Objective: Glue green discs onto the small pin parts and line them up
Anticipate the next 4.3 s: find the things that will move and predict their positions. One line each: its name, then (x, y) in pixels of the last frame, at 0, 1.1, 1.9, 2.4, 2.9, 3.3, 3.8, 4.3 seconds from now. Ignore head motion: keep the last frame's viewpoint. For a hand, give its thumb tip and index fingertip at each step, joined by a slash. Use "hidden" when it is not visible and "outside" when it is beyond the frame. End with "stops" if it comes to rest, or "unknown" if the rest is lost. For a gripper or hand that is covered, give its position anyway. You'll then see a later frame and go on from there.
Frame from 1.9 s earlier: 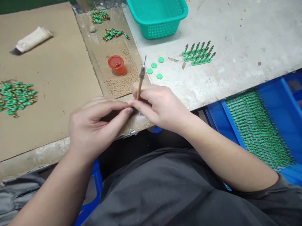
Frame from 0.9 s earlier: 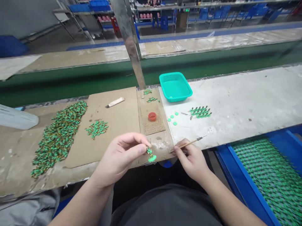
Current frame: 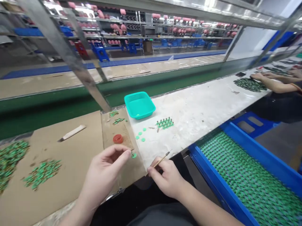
thin wooden glue applicator stick: (158, 163) (174, 164) outside outside hidden hidden hidden hidden
knife with tape-wrapped handle: (72, 133) (72, 133) (76, 137) (90, 182) outside outside outside outside
left hand: (134, 149)/(131, 153) (171, 146)/(170, 146) outside outside outside outside outside outside
right hand: (149, 168)/(151, 175) (169, 170)/(173, 175) (52, 144)/(60, 138) (49, 205)/(67, 203) outside outside outside outside

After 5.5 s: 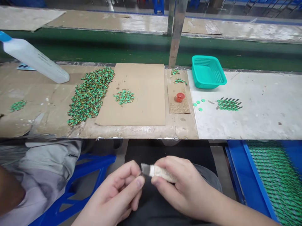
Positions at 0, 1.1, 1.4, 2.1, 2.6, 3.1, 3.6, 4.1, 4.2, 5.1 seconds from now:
thin wooden glue applicator stick: hidden (143, 172) (142, 173) hidden hidden hidden (147, 175) (148, 174) (148, 174) (150, 172)
knife with tape-wrapped handle: (159, 172) (164, 167) (162, 172) (160, 178) (163, 177) (165, 177) (167, 170) (165, 175) (166, 174) (172, 165)
left hand: (142, 176)/(136, 187) (147, 173)/(139, 190) (148, 172)/(140, 189) (150, 174)/(144, 189) (153, 174)/(144, 179) (151, 181)/(144, 190) (150, 179)/(142, 192) (149, 177)/(146, 191) (149, 177)/(145, 194) (148, 176)/(148, 191)
right hand: (155, 179)/(156, 178) (157, 174)/(158, 174) (156, 177)/(156, 176) (154, 186)/(155, 184) (157, 184)/(157, 184) (160, 184)/(161, 182) (163, 173)/(164, 173) (160, 183)/(161, 182) (160, 182)/(162, 182) (166, 168)/(166, 170)

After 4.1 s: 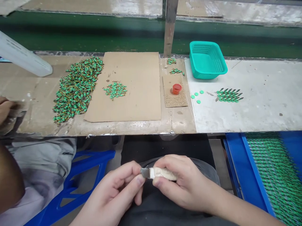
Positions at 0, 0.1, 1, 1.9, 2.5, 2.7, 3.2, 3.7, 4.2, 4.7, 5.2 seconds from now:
thin wooden glue applicator stick: (141, 172) (142, 172) (143, 170) hidden hidden hidden hidden hidden (145, 170) (148, 165) (145, 162)
knife with tape-wrapped handle: (159, 174) (159, 173) (166, 163) (159, 174) (160, 175) (160, 174) (162, 172) (162, 171) (163, 164) (158, 161) (163, 156)
left hand: (142, 176)/(140, 189) (141, 176)/(139, 192) (140, 175)/(142, 189) (143, 173)/(141, 195) (142, 174)/(145, 191) (142, 175)/(144, 194) (143, 170)/(148, 189) (145, 173)/(145, 191) (146, 171)/(147, 184) (149, 168)/(142, 188) (146, 163)/(148, 176)
right hand: (153, 183)/(154, 181) (153, 181)/(155, 181) (159, 166)/(160, 168) (152, 185)/(154, 182) (154, 184)/(155, 183) (154, 183)/(155, 182) (157, 178)/(156, 178) (157, 177)/(158, 175) (163, 163)/(158, 175) (157, 162)/(159, 172) (159, 158)/(161, 167)

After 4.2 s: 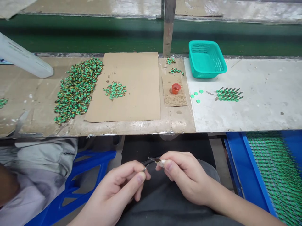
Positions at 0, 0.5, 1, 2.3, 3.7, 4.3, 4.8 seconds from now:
thin wooden glue applicator stick: (144, 169) (147, 165) (145, 162) hidden hidden (144, 168) (128, 161)
knife with tape-wrapped handle: (162, 163) (158, 160) (162, 156) (161, 169) (162, 169) (173, 154) (146, 109)
left hand: (145, 171)/(146, 183) (149, 168)/(142, 188) (145, 163)/(148, 176) (150, 168)/(144, 185) (148, 172)/(141, 188) (147, 169)/(142, 183) (132, 161)/(130, 176)
right hand: (162, 163)/(157, 174) (156, 162)/(158, 172) (158, 158)/(160, 166) (155, 178)/(157, 178) (157, 173)/(161, 172) (166, 157)/(167, 159) (137, 107)/(141, 110)

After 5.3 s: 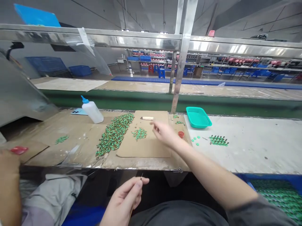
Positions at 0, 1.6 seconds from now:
thin wooden glue applicator stick: (141, 180) (197, 162)
right hand: (150, 133)/(148, 127) (189, 152)/(187, 155)

